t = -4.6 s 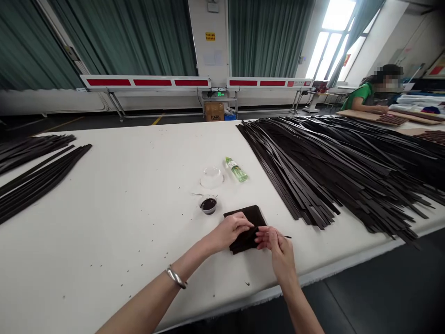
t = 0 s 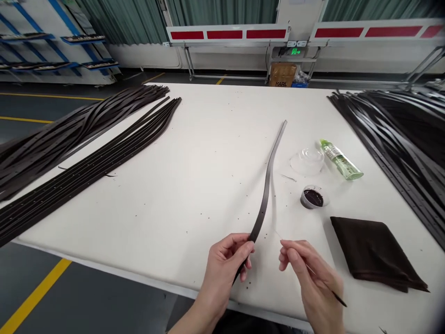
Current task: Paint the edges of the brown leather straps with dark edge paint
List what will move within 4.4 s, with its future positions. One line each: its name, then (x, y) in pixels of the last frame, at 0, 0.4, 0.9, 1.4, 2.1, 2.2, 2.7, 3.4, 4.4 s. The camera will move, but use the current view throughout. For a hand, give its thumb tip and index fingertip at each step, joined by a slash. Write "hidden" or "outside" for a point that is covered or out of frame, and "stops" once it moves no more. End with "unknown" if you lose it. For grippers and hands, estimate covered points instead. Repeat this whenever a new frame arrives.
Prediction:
dark brown leather strap: (260, 221) (259, 222) (259, 222) (260, 221) (259, 219) (259, 216) (270, 212) (264, 217) (264, 218)
thin metal paint applicator: (311, 271) (292, 278) (290, 279) (294, 276) (298, 277) (295, 276) (291, 238) (302, 247) (293, 265)
left hand: (253, 244)/(253, 242) (253, 240)/(253, 238) (252, 241)/(252, 239) (253, 241)/(252, 240) (252, 240)/(251, 239) (252, 239)/(251, 239) (259, 248)/(258, 245) (258, 234)/(258, 228) (258, 235)/(257, 231)
right hand: (294, 256)/(282, 246) (277, 266)/(264, 254) (274, 262)/(261, 256) (276, 261)/(263, 256) (281, 261)/(268, 255) (282, 259)/(267, 255) (272, 223)/(265, 219) (289, 242)/(272, 243) (276, 248)/(265, 242)

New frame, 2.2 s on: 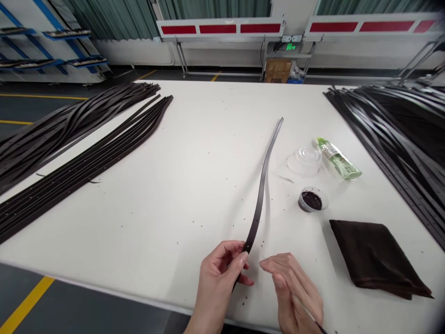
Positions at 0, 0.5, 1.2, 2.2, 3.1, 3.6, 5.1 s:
dark brown leather strap: (255, 225) (266, 220) (260, 225) (260, 226) (260, 227) (251, 243) (238, 239)
thin metal paint applicator: (296, 297) (289, 249) (302, 261) (292, 282) (295, 268) (285, 250) (280, 188)
left hand: (248, 251)/(246, 249) (255, 263)/(254, 257) (254, 246)/(255, 237) (254, 246)/(253, 240) (253, 245)/(255, 240) (248, 247)/(252, 243) outside
right hand: (280, 275)/(264, 271) (268, 233)/(262, 227) (288, 254)/(270, 256) (274, 261)/(261, 256) (280, 256)/(264, 256) (259, 221)/(259, 235) (262, 178)/(263, 183)

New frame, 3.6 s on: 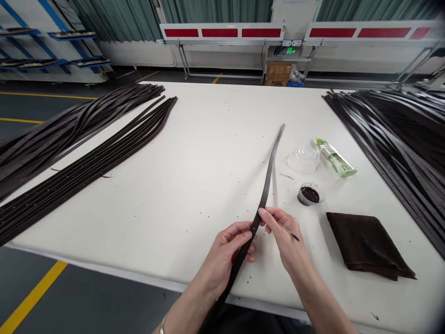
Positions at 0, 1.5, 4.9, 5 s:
dark brown leather strap: (255, 225) (244, 223) hidden hidden
thin metal paint applicator: (286, 231) (281, 180) hidden hidden
left hand: (253, 228)/(256, 226) outside/(205, 303) unknown
right hand: (263, 207)/(262, 220) (265, 171)/(266, 176) unknown

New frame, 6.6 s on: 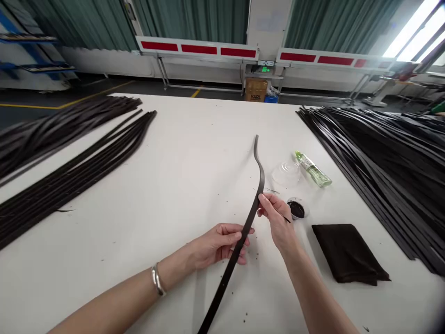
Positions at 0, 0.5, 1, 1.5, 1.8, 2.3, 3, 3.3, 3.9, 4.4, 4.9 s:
dark brown leather strap: (250, 221) (255, 207) (258, 209) (258, 209) (258, 208) (258, 212) (259, 218) stops
thin metal paint applicator: (280, 212) (326, 193) (309, 199) (305, 198) (311, 198) (313, 198) (292, 222) (291, 222) (290, 223) stops
left hand: (242, 237)/(251, 235) (253, 218)/(256, 216) (252, 226)/(257, 222) (252, 226)/(256, 221) (254, 225)/(259, 223) (259, 224)/(262, 219) (259, 227)/(263, 221) (260, 227)/(265, 220) stops
right hand: (261, 197)/(255, 204) (322, 190)/(307, 194) (302, 198)/(300, 207) (298, 199)/(298, 208) (304, 197)/(300, 207) (308, 195)/(297, 205) (282, 223)/(271, 224) (281, 222)/(270, 224) (279, 222)/(268, 223) stops

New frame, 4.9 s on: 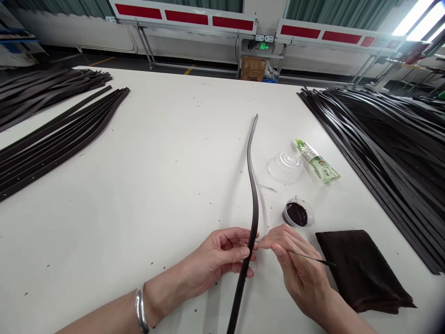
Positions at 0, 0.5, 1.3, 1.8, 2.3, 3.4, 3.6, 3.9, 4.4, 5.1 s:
dark brown leather strap: (253, 234) (253, 235) (256, 238) (252, 227) (252, 222) (251, 239) stops
thin metal paint applicator: (293, 253) (294, 255) (298, 226) (337, 202) (315, 205) (302, 260) (301, 260) (297, 259) (290, 265) (290, 264)
left hand: (253, 250)/(263, 238) (253, 251)/(262, 240) (249, 263)/(258, 255) (247, 254)/(255, 244) (246, 253)/(253, 243) (251, 262)/(257, 246) stops
right hand: (277, 247)/(263, 251) (279, 248)/(263, 253) (270, 206)/(270, 206) (330, 200)/(314, 209) (308, 204)/(302, 218) (288, 256)/(270, 262) (284, 256)/(267, 263) (281, 255)/(265, 264) (275, 258)/(261, 266) (276, 258)/(260, 265)

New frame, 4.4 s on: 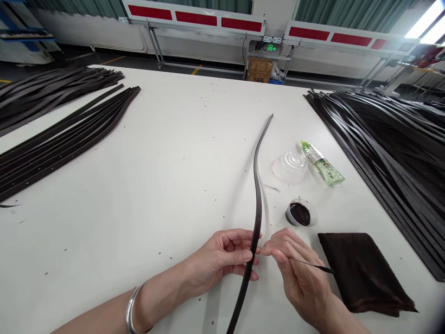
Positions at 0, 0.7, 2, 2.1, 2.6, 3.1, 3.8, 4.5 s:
dark brown leather strap: (256, 234) (256, 232) (256, 234) (259, 231) (259, 218) (259, 218) (257, 231) (258, 232)
thin metal paint applicator: (292, 259) (292, 257) (311, 221) (345, 213) (318, 206) (336, 205) (307, 262) (298, 263)
right hand: (278, 252)/(264, 258) (278, 252)/(263, 257) (300, 210)/(292, 201) (322, 206)/(307, 197) (311, 204)/(304, 215) (327, 203)/(313, 215) (289, 255)/(272, 260) (282, 256)/(264, 259)

